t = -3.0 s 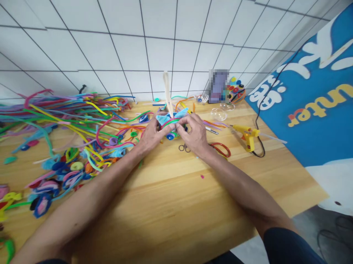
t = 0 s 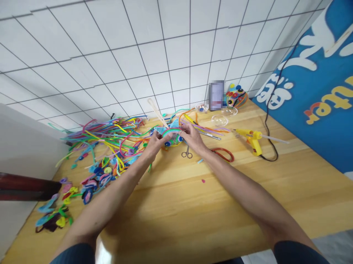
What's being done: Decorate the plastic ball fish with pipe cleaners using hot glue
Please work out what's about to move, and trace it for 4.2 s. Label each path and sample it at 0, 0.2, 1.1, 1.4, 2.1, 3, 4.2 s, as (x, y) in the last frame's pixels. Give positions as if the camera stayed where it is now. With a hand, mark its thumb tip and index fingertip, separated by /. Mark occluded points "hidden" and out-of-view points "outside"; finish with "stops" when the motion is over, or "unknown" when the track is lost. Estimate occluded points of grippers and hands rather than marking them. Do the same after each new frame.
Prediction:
pipe cleaner decorated ball fish: (172, 134) (171, 132) (167, 133) (168, 134) (165, 131) (165, 130) (162, 127)
right hand: (178, 132)/(180, 128) (178, 131)/(180, 126) (175, 136)/(178, 133) (176, 137)/(179, 134) (175, 136)/(177, 135) (174, 137)/(178, 138) (187, 126)/(189, 127)

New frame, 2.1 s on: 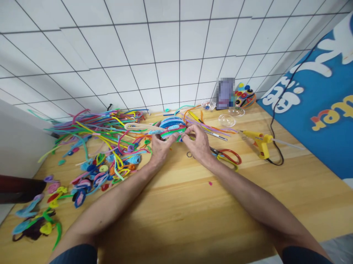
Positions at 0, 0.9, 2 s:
left hand: (177, 133)/(165, 123) (179, 135)/(163, 120) (171, 125)/(170, 125)
right hand: (183, 135)/(186, 134) (183, 135)/(187, 137) (198, 125)/(199, 125)

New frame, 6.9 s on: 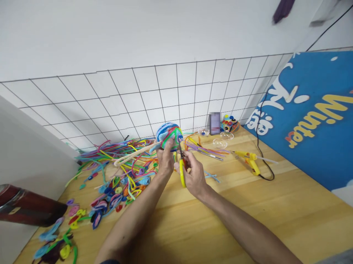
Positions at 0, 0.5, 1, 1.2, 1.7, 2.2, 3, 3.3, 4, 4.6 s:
pipe cleaner decorated ball fish: hidden (173, 138) (186, 145) (189, 145) (189, 148) (182, 157) (179, 161) (180, 161) (181, 162) (179, 160)
scissors with red and yellow handles: (182, 164) (214, 164) (218, 165) stops
right hand: (173, 163)/(177, 156) (214, 165)/(211, 158) (197, 151)/(199, 136) (195, 150)/(197, 136) (195, 151)/(197, 138) (189, 158)/(187, 149) (186, 161)/(186, 154) (187, 161)/(186, 154) (189, 160)/(188, 157) (187, 157)/(186, 157)

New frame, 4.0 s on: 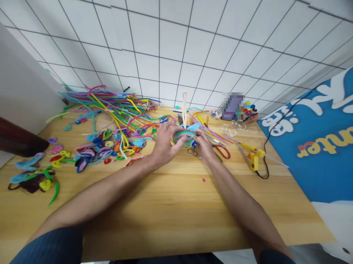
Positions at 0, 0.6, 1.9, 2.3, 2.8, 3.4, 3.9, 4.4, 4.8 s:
yellow hot glue gun: (254, 154) (254, 154) (254, 154) (254, 154) (255, 154) (250, 144) (218, 135) (213, 138) (211, 138)
left hand: (185, 137)/(183, 130) (183, 146)/(187, 133) (181, 145)/(188, 136) (181, 145)/(188, 134) (182, 146)/(188, 134) (180, 146)/(188, 134) (181, 145)/(188, 130) stops
right hand: (193, 136)/(192, 133) (193, 133)/(191, 133) (199, 134)/(200, 138) (221, 159)/(227, 161) (259, 169)/(266, 172) (241, 149)/(240, 147) (215, 142)/(218, 148) (210, 145)/(214, 149) (210, 143)/(213, 149)

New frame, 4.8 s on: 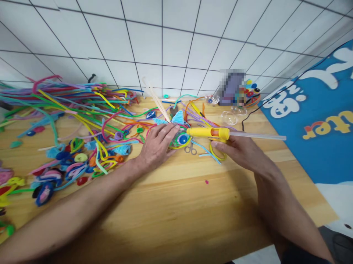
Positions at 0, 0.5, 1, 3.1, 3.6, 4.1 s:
right hand: (211, 141)/(215, 148) (210, 141)/(211, 146) (209, 142)/(202, 136) (208, 143)/(202, 137) (208, 142)/(202, 135) (209, 142)/(205, 138)

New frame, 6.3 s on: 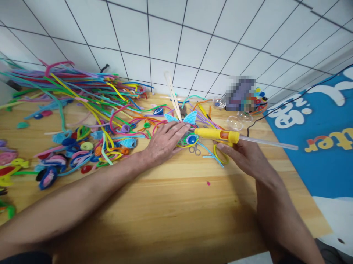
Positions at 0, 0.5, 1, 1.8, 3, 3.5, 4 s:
right hand: (216, 144)/(211, 140) (217, 144)/(212, 141) (217, 144)/(214, 142) (218, 143)/(218, 146) (220, 143)/(219, 146) (216, 143)/(215, 144) (218, 143)/(219, 147)

